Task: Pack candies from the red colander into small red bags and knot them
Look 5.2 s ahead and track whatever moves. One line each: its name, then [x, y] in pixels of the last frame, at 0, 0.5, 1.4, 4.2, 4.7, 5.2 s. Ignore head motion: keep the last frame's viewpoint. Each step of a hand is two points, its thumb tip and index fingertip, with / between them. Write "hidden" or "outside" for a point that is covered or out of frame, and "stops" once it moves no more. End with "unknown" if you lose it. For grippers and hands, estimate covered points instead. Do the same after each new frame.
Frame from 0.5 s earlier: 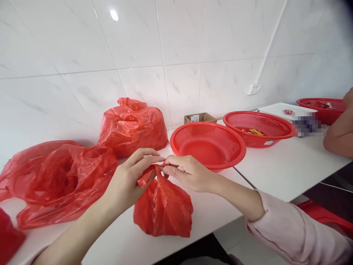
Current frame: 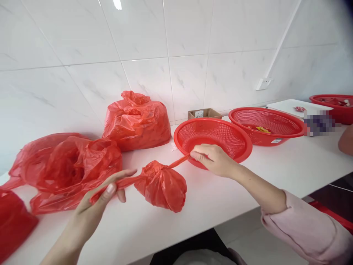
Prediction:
small red plastic bag: [162, 186] [177, 215] [167, 196] hidden hidden hidden
left hand: [118, 185]/[124, 198] [172, 180]/[169, 196] [165, 181]/[162, 177] unknown
right hand: [193, 155]/[197, 165] [157, 167]/[158, 166] [173, 179]/[167, 170] [159, 209]/[159, 214] [184, 207]/[181, 210] [279, 153]/[283, 146]

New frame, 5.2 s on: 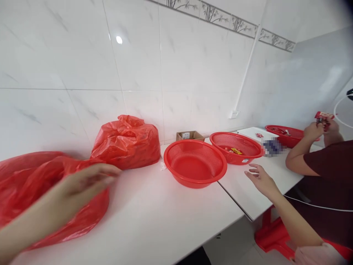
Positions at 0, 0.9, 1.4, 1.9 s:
red plastic colander: [195, 163] [204, 160] [218, 156] [231, 153]
red plastic colander: [237, 148] hidden hidden [197, 176]
left hand: [112, 183]/[116, 173] [189, 162]/[186, 159] unknown

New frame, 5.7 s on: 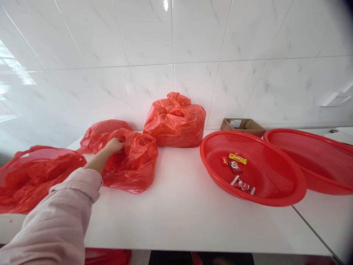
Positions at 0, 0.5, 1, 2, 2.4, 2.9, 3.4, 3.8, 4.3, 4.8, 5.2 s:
small red plastic bag: hidden [99, 125] [170, 181] [193, 227] [198, 215] [211, 226] [217, 213] [213, 215] [201, 232] [205, 213] [212, 212]
small red candy with gold lettering: [237, 176] [237, 176] [237, 176] [237, 176] [237, 176] [237, 176] [237, 176] [224, 194] [209, 216] [208, 203] [208, 203]
red candy packet with white ends: [243, 185] [243, 185] [243, 185] [243, 185] [243, 185] [243, 185] [243, 185] [243, 185] [243, 185] [243, 185] [244, 173]

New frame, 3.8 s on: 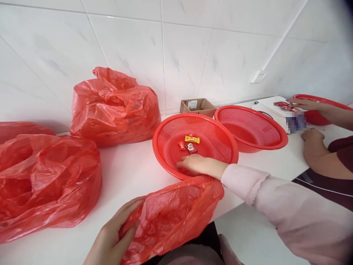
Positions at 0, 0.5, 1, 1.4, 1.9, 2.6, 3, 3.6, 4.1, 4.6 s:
small red plastic bag: [171, 217] [157, 248] [160, 223] [168, 219] [167, 218] [169, 221] [167, 220] [164, 220] [164, 214] [162, 219]
small red candy with gold lettering: [178, 189] [164, 227] [172, 196] stops
red candy packet with white ends: [200, 167] [200, 167] [200, 167] [200, 156] [183, 172] [166, 213] stops
dark red candy with white label: [191, 148] [191, 148] [191, 148] [191, 148] [191, 148] [185, 146] [173, 158] [156, 213] stops
small red-orange candy: [181, 146] [181, 146] [181, 146] [181, 146] [181, 146] [181, 146] [179, 146] [177, 146] [162, 167] hidden
left hand: [136, 219]/[145, 200] [143, 222]/[151, 198] [137, 214]/[138, 189] [136, 211]/[138, 189] [137, 209]/[135, 185] [137, 213]/[133, 187] [135, 211]/[132, 185] [132, 215]/[129, 188] [131, 210]/[128, 185] [127, 215]/[122, 189]
right hand: [186, 168]/[181, 170] [167, 225]/[156, 219] [180, 208]/[162, 199] [202, 163]/[197, 154] [184, 174]/[171, 169] [186, 152]/[184, 148] [176, 157]/[171, 156] [181, 147]/[174, 145] [162, 174]/[163, 170] [190, 136]/[184, 127]

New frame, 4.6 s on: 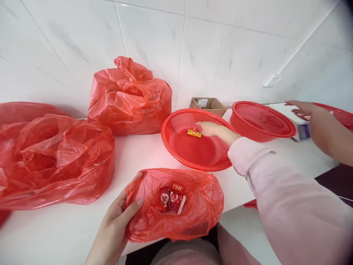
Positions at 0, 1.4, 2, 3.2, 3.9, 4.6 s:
small red plastic bag: [174, 204] [172, 204] [172, 209] [169, 230] [158, 220] [175, 219]
yellow wrapped candy: [194, 133] [186, 189] [186, 189] [186, 189] hidden hidden
left hand: [145, 195]/[136, 174] [145, 199]/[133, 174] [137, 220]/[133, 208] [129, 222]/[130, 151] [167, 160]/[172, 184] [154, 185]/[168, 182]
right hand: [200, 132]/[194, 123] [196, 186]/[183, 182] [206, 199]/[213, 176] [233, 171]/[225, 163] [179, 179]/[180, 173] [168, 184]/[157, 179]

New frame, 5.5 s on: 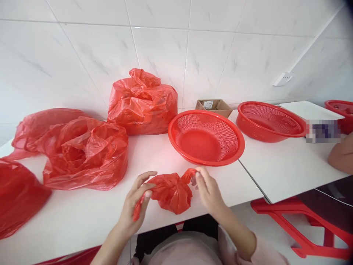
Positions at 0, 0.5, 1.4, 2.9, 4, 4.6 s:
small red plastic bag: [172, 192] [171, 203] [167, 194] [169, 190] [160, 206] [159, 202]
left hand: [151, 189]/[158, 190] [157, 192]/[161, 193] [138, 195]/[132, 210] [173, 193]/[168, 193] [168, 196]/[169, 193] [154, 184]/[161, 182]
right hand: [196, 176]/[192, 178] [188, 179]/[185, 179] [199, 181]/[209, 191] [183, 191]/[175, 181] [170, 195]/[172, 196] [176, 203]/[173, 206]

